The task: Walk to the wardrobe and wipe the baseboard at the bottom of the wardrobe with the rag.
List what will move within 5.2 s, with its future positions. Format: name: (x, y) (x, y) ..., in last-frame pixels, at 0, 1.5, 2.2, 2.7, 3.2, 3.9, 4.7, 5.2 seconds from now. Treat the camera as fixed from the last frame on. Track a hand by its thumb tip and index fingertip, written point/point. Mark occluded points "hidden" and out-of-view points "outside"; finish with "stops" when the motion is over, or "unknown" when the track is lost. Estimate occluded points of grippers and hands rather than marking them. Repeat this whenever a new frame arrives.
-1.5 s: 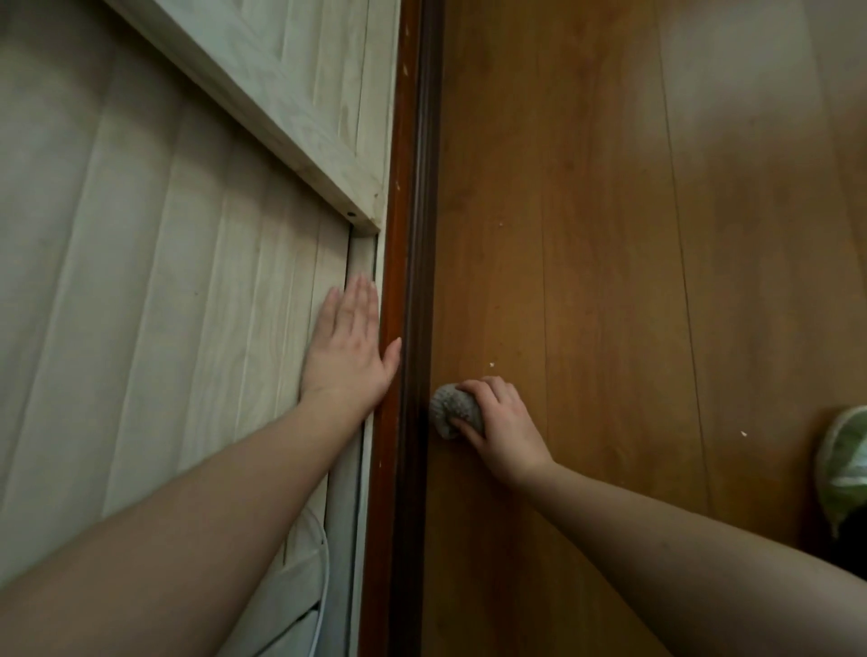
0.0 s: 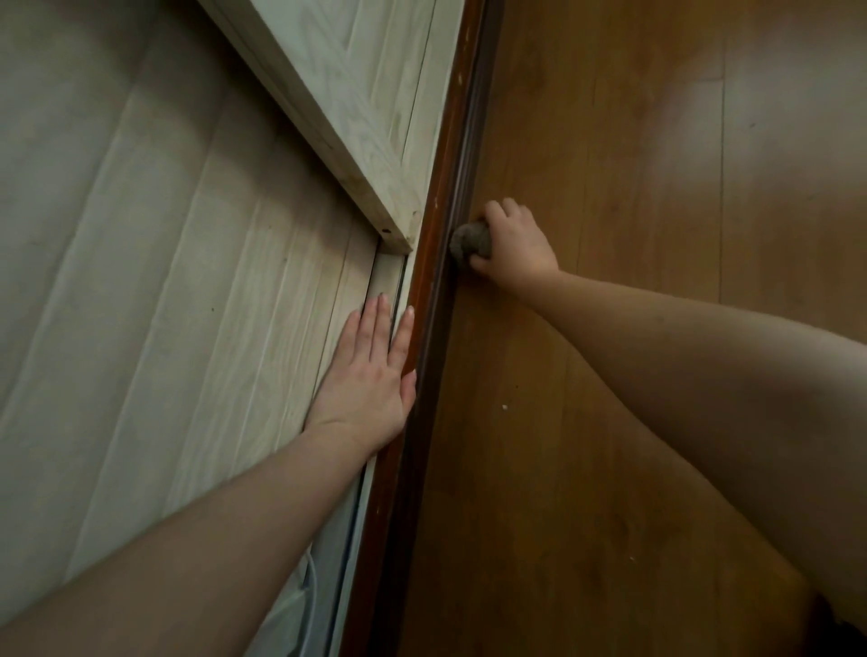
gray balled-up rag: (470, 242) (463, 245) (505, 312) (544, 361) (537, 270) (528, 244) (518, 211) (501, 259)
left hand: (419, 363)/(402, 299) (420, 362)/(400, 297) (419, 362)/(400, 298) (449, 360)/(427, 288) (465, 285)/(463, 232) (464, 295)/(473, 255) (477, 288)/(485, 271) (459, 136)/(451, 64)
right hand: (473, 259)/(481, 218) (455, 256)/(465, 230) (492, 316)/(505, 293) (538, 365)/(545, 335) (535, 275)/(542, 246) (526, 250)/(538, 224) (514, 219)/(524, 190) (498, 266)/(502, 237)

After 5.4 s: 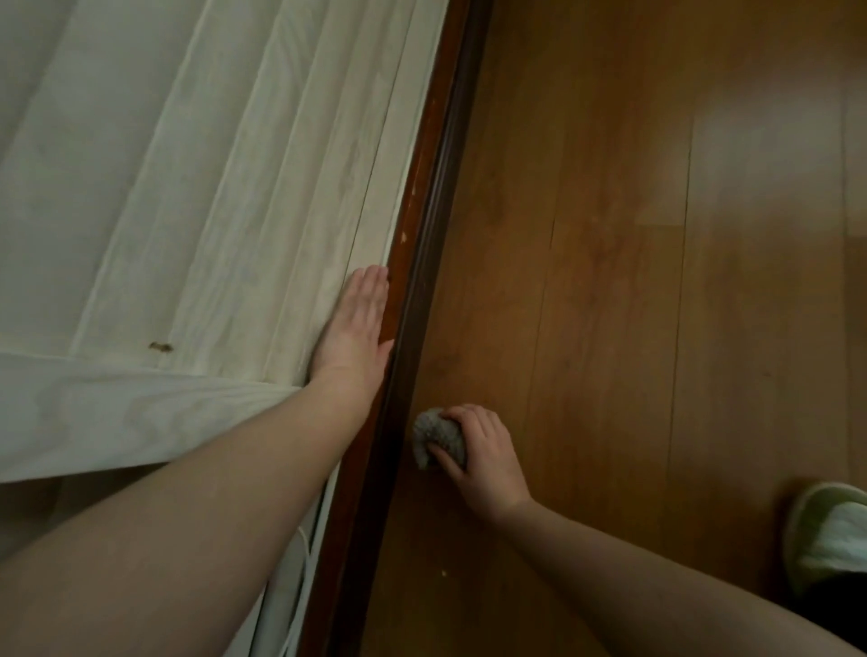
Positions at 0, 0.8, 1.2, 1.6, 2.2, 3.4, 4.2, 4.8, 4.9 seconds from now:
gray balled-up rag: (438, 438) (419, 400) (449, 239) (424, 397) (426, 286) (501, 262) (498, 244) (497, 248) (498, 263)
left hand: (395, 334)/(385, 274) (386, 354)/(385, 274) (387, 355)/(387, 276) (386, 352)/(386, 275) (384, 355)/(391, 280) (434, 209)/(406, 148) (440, 212)/(402, 144) (401, 223)/(414, 167) (399, 213)/(419, 163)
right hand: (432, 445)/(441, 412) (420, 412)/(417, 375) (451, 253)/(454, 215) (414, 413)/(421, 371) (419, 295)/(427, 265) (499, 268)/(504, 239) (491, 257)/(505, 223) (504, 259)/(505, 229) (513, 263)/(503, 235)

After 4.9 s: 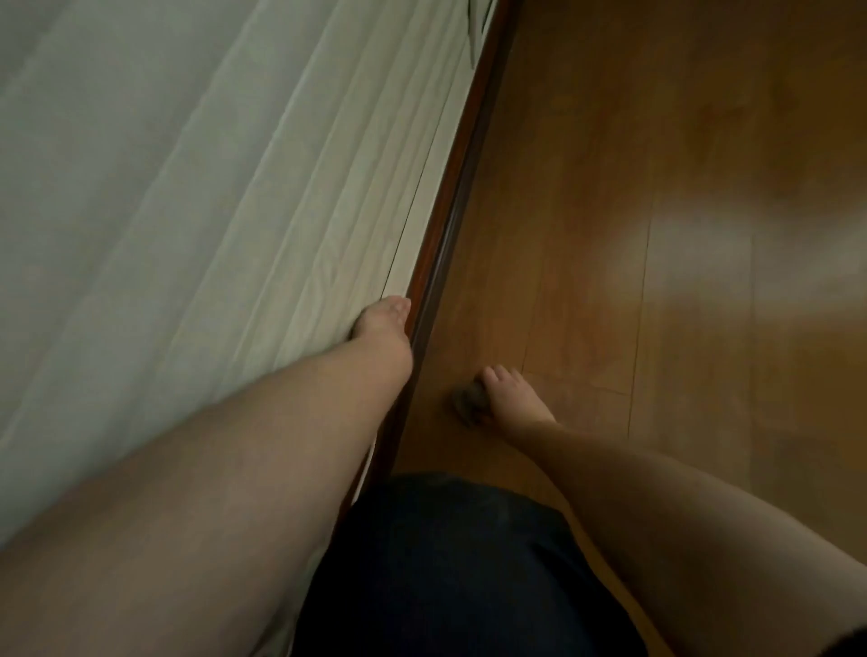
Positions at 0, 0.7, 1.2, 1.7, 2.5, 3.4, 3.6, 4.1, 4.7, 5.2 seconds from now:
gray balled-up rag: (470, 401) (470, 401) (413, 413) (453, 271) (413, 403) (465, 285) (428, 370) (429, 317) (510, 261) (523, 286)
left hand: (385, 365)/(408, 313) (402, 365)/(427, 261) (398, 364)/(430, 261) (392, 365)/(432, 260) (395, 364)/(435, 263) (389, 362)/(434, 260) (392, 362)/(435, 259) (401, 358)/(419, 265) (446, 315)/(437, 233) (461, 200)/(457, 156)
right hand: (484, 404)/(476, 373) (471, 416)/(476, 383) (409, 433)/(417, 385) (456, 286)/(462, 258) (407, 414)/(414, 373) (461, 297)/(470, 265) (424, 385)/(428, 345) (425, 331)/(433, 297) (507, 272)/(515, 245) (523, 299)/(535, 267)

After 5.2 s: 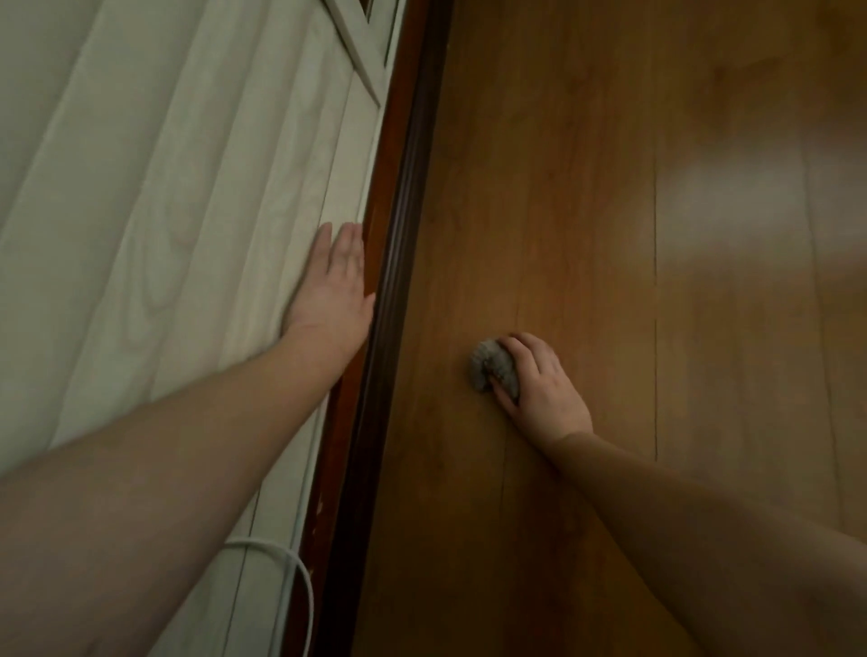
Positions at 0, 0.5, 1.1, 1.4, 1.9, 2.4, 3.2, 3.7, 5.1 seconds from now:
gray balled-up rag: (493, 367) (484, 372) (488, 371) (490, 369) (488, 370) (403, 385) (439, 201) (393, 366) (452, 163)
left hand: (382, 288)/(365, 231) (394, 292)/(357, 227) (392, 298)/(356, 228) (336, 313)/(367, 243) (363, 316)/(363, 191) (372, 314)/(372, 199) (366, 318)/(372, 207) (368, 320)/(372, 207) (362, 320)/(374, 214)
right hand: (495, 386)/(505, 339) (487, 394)/(497, 344) (483, 390)/(496, 343) (485, 392)/(492, 333) (488, 389)/(490, 334) (405, 404)/(404, 356) (440, 217)/(450, 179) (378, 384)/(388, 340) (447, 164)/(463, 141)

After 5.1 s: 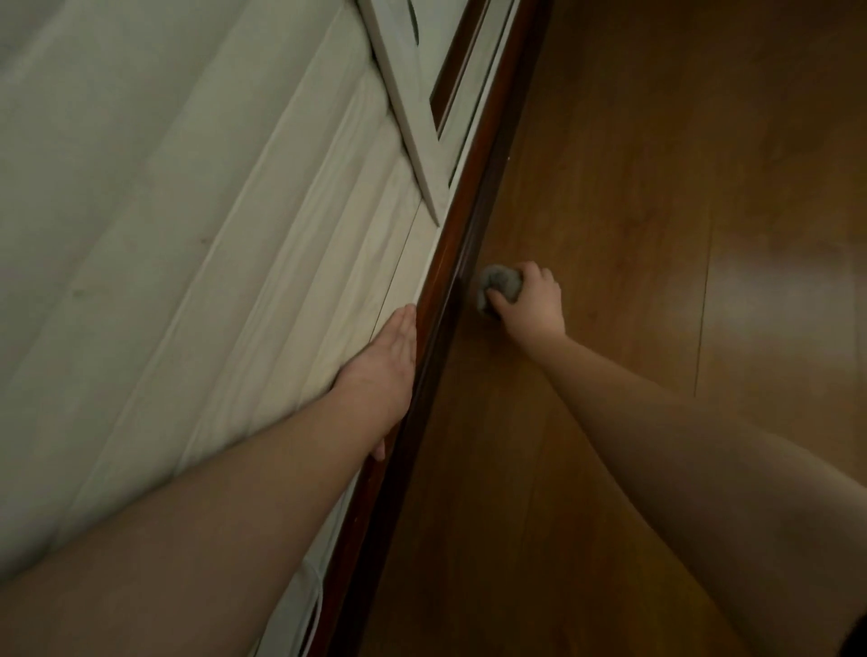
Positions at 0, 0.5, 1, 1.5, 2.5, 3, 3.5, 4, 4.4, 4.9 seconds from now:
gray balled-up rag: (497, 289) (542, 378) (526, 368) (526, 367) (511, 288) (464, 326) (504, 194) (497, 266) (464, 311) (471, 294)
left hand: (384, 449)/(413, 336) (419, 363)/(441, 267) (425, 262)/(443, 191) (444, 245)/(460, 144) (442, 250)/(458, 165) (436, 247)/(457, 157) (439, 228)/(460, 169) (436, 245)/(456, 155) (439, 247)/(456, 154) (444, 225)/(458, 162)
right hand: (492, 291)/(511, 268) (534, 387)/(547, 356) (526, 381)/(538, 345) (527, 382)/(530, 348) (507, 298)/(518, 268) (467, 339)/(471, 307) (509, 202)/(519, 176) (489, 266)/(508, 246) (454, 314)/(471, 289) (465, 297)/(472, 269)

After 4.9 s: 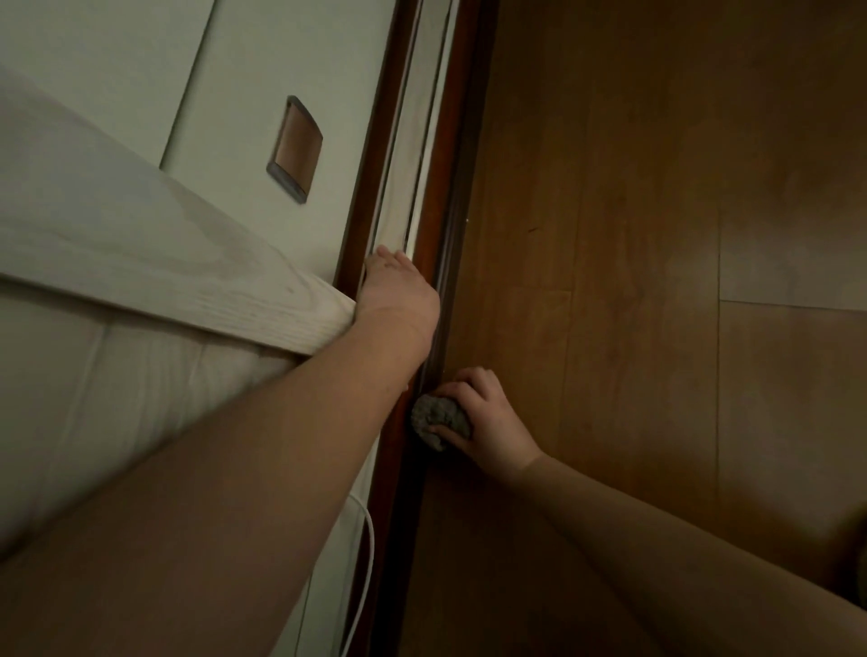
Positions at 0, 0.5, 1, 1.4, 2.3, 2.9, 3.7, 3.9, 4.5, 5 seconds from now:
gray balled-up rag: (440, 420) (466, 191) (461, 310) (431, 405) (525, 250) (543, 314) (542, 312) (541, 317) (463, 303) (474, 234)
left hand: (395, 348)/(403, 260) (393, 348)/(400, 258) (386, 345)/(400, 252) (396, 377)/(404, 242) (400, 365)/(399, 232) (456, 174)/(437, 123) (438, 165)/(422, 126) (436, 164)/(420, 125) (436, 167)/(419, 126) (441, 175)/(422, 126)
right hand: (433, 425)/(437, 386) (462, 195)/(473, 169) (447, 318)/(458, 286) (421, 411)/(434, 375) (517, 258)/(532, 229) (541, 324)/(553, 288) (544, 319)/(550, 301) (543, 329)/(550, 301) (468, 322)/(469, 281) (483, 250)/(482, 217)

